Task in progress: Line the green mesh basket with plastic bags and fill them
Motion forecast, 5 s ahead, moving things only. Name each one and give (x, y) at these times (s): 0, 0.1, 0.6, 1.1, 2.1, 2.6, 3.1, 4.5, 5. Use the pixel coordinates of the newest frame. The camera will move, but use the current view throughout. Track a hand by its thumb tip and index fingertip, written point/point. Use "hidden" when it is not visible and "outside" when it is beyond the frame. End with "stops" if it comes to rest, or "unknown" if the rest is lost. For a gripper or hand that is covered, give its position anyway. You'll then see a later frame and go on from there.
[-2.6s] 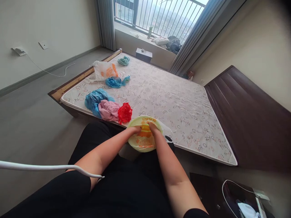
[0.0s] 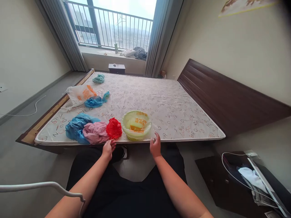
red plastic bag: (114, 128) (114, 128) (114, 128) (114, 128) (114, 128) (114, 128) (114, 128) (116, 140) (131, 170)
left hand: (111, 141)/(113, 140) (113, 141)/(115, 140) (115, 139)/(117, 139) (115, 139)/(117, 139) (119, 138)/(118, 140) (120, 139)/(120, 140) (118, 141)/(119, 140) (122, 143)/(120, 144) (135, 158)/(135, 156)
right hand: (152, 138)/(155, 132) (156, 142)/(157, 136) (169, 154)/(169, 154) (169, 151)/(168, 152) (172, 151)/(171, 152) (171, 152)/(169, 152) (171, 152)/(170, 153) (154, 155)/(150, 150) (130, 159)/(131, 159)

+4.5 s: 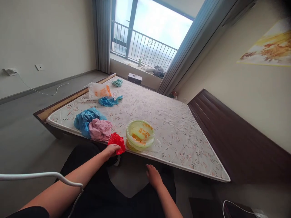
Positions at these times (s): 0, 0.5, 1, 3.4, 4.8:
red plastic bag: (117, 144) (122, 180) (132, 170) hidden (134, 136)
left hand: (122, 148)/(120, 149) (130, 169)/(131, 167) (128, 184)/(133, 168) (129, 149)/(128, 152) (133, 146)/(135, 145)
right hand: (149, 173)/(145, 166) (124, 167)/(125, 168) (137, 162)/(138, 159) unknown

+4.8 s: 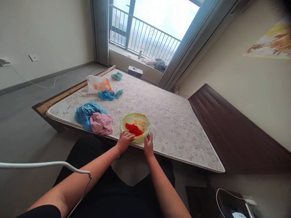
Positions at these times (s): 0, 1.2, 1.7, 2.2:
left hand: (134, 139)/(136, 138) (127, 151)/(126, 147) (124, 157)/(122, 153) (123, 156)/(123, 154)
right hand: (145, 137)/(150, 131) (138, 172)/(137, 172) (138, 166)/(138, 168) (138, 167)/(138, 168)

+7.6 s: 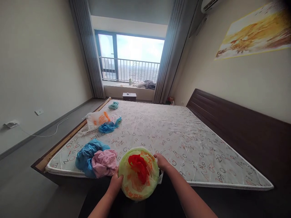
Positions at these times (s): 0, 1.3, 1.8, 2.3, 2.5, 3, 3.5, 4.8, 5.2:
green mesh basket: (139, 174) (138, 173) (137, 180) (137, 180) (137, 179) (129, 159) (132, 160) (136, 161) (136, 161)
translucent white bag with orange print: (139, 174) (141, 173) (142, 179) (142, 178) (141, 177) (133, 153) (133, 154) (135, 156) (135, 155)
red plastic bag: (139, 168) (137, 167) (138, 171) (139, 170) (137, 169) (132, 160) stops
left hand: (122, 176)/(123, 165) (122, 175)/(124, 165) (123, 176)/(126, 165) (126, 174)/(129, 167) (127, 171)/(126, 162) (123, 166)/(121, 167) (127, 171)/(127, 169) (128, 174)/(128, 175) (124, 158)/(118, 153)
right hand: (152, 164)/(152, 161) (142, 144)/(142, 148) (138, 158)/(139, 155) (128, 154)/(127, 148) (123, 150)/(121, 150) (148, 158)/(154, 154) (145, 162)/(147, 159) (151, 163)/(153, 164) (147, 150)/(152, 146)

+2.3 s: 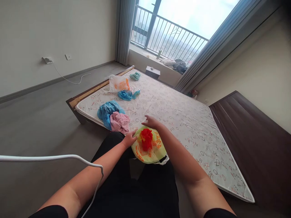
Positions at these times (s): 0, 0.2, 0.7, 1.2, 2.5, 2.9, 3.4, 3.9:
green mesh basket: (148, 145) (149, 144) (147, 128) (151, 129) (156, 131) stops
translucent white bag with orange print: (149, 145) (148, 144) (146, 124) (147, 125) (150, 128) (150, 127) stops
red plastic bag: (146, 139) (146, 137) (142, 129) (142, 129) (142, 129) (142, 129) (142, 129) (142, 132)
left hand: (137, 137)/(140, 133) (140, 135)/(138, 128) (137, 130)/(134, 130) (140, 135)/(139, 133) (140, 138)/(139, 138) (140, 125)/(136, 119) unknown
right hand: (143, 123)/(143, 118) (141, 118)/(139, 117) (160, 133)/(164, 133) (156, 135)/(157, 134) (162, 138)/(164, 140) (161, 127)/(166, 126) (175, 123)/(172, 126) (183, 124)/(180, 122)

